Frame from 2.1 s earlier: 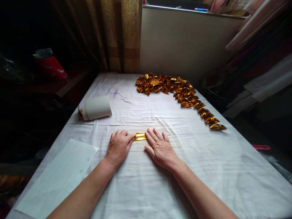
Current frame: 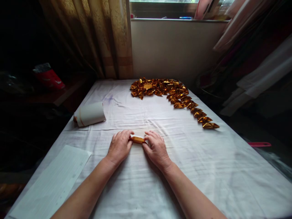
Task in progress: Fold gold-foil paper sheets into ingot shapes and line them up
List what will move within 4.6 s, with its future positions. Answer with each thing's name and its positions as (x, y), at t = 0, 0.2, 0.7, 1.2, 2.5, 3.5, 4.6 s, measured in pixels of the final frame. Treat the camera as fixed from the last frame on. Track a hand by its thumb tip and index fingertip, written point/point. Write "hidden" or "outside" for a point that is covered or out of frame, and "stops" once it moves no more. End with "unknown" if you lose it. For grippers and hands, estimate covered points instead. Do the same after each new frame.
gold foil paper ingot: (137, 139) (138, 137) (135, 138) (134, 141) (133, 141) stops
left hand: (129, 140)/(133, 136) (130, 140)/(135, 140) (134, 144)/(136, 143) (129, 144)/(131, 143) (133, 149)/(131, 150) (133, 150)/(131, 150) (126, 149)/(130, 145)
right hand: (145, 143)/(142, 140) (144, 143)/(141, 143) (143, 148)/(137, 143) (145, 151)/(136, 141) (136, 147)/(137, 149) (135, 148)/(137, 147) (140, 135)/(139, 132)

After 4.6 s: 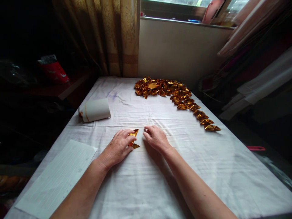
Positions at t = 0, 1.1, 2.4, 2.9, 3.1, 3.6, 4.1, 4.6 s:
left hand: (131, 147)/(136, 142) (133, 145)/(131, 145) (138, 145)/(130, 139) (138, 145)/(130, 140) (138, 145)/(131, 139) (128, 146)/(129, 143) (127, 145)/(130, 141) (128, 143)/(130, 141)
right hand: (145, 133)/(143, 131) (149, 138)/(144, 139) (143, 142)/(141, 141) (143, 142)/(143, 142) (144, 140)/(143, 143) (141, 144)/(139, 143) (139, 148)/(139, 143) (137, 147)/(139, 144)

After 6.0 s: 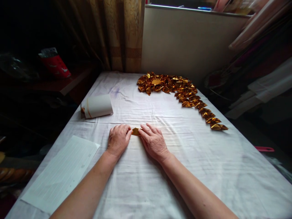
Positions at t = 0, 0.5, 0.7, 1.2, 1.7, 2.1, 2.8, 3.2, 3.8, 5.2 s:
gold foil paper ingot: (136, 131) (140, 132) (142, 129) (144, 133) (145, 133) (144, 130) (144, 126) (143, 128) stops
left hand: (131, 131)/(130, 132) (129, 131)/(131, 130) (137, 138)/(142, 131) (138, 141)/(142, 132) (137, 136)/(138, 140) (139, 133)/(139, 133) (141, 126)/(140, 125) (142, 128)/(140, 128) (136, 124)/(136, 130) (135, 129)/(136, 127)
right hand: (141, 136)/(137, 130) (140, 146)/(140, 132) (140, 146)/(140, 131) (147, 147)/(147, 133) (149, 139)/(147, 132) (151, 129)/(149, 131) (148, 128)/(147, 126) (154, 121)/(150, 130) (153, 124)/(150, 130) (150, 129)/(147, 126)

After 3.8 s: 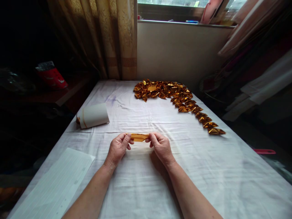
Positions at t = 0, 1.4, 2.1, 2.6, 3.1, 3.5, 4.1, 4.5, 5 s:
left hand: (132, 134)/(133, 139) (132, 138)/(133, 136) (131, 138)/(133, 136) (129, 138)/(132, 137) (129, 138)/(131, 140) (129, 138)/(130, 141) (129, 139)/(130, 141) (131, 138)/(132, 137) (134, 139)/(133, 136)
right hand: (149, 132)/(147, 139) (147, 138)/(144, 134) (146, 138)/(142, 136) (146, 138)/(141, 137) (145, 138)/(141, 138) (146, 139)/(141, 138) (145, 139)/(141, 139) (147, 137)/(146, 138) (149, 137)/(147, 137)

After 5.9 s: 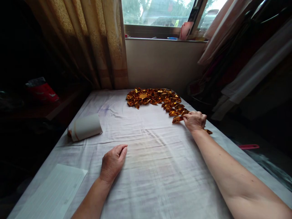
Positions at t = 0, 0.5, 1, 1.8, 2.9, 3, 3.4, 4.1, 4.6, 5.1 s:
white-backed gold foil sheet: hidden hidden hidden hidden (130, 146) (131, 146) (130, 154) (132, 157) (128, 150) (131, 151)
left hand: (125, 148)/(127, 147) (125, 148)/(127, 147) (125, 148)/(127, 147) (95, 131)/(86, 124) (129, 153)/(130, 144) (129, 154)/(130, 145) (127, 153)/(130, 149) (126, 156)/(129, 159) (121, 151)/(121, 141) (126, 150)/(124, 145)
right hand: (184, 117)/(184, 118) (183, 116)/(184, 118) (167, 128)/(165, 128) (164, 132)/(162, 130) (163, 135)/(160, 131) (160, 137)/(157, 132) (142, 158)/(139, 149) (144, 159)/(141, 161) (137, 142)/(135, 142) (137, 144)/(137, 143)

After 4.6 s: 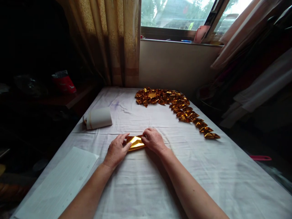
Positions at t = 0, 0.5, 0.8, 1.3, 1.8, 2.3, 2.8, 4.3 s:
left hand: (129, 143)/(130, 134) (133, 142)/(132, 138) (133, 142)/(132, 140) (135, 139)/(133, 135) (134, 137)/(133, 136) (133, 135)/(132, 137) (131, 137)/(132, 136) (137, 142)/(134, 142)
right hand: (144, 137)/(142, 137) (144, 139)/(144, 138) (144, 139)/(142, 134) (149, 139)/(147, 140) (149, 137)/(148, 140) (149, 138)/(147, 139) (148, 137)/(147, 137) (140, 141)/(140, 142)

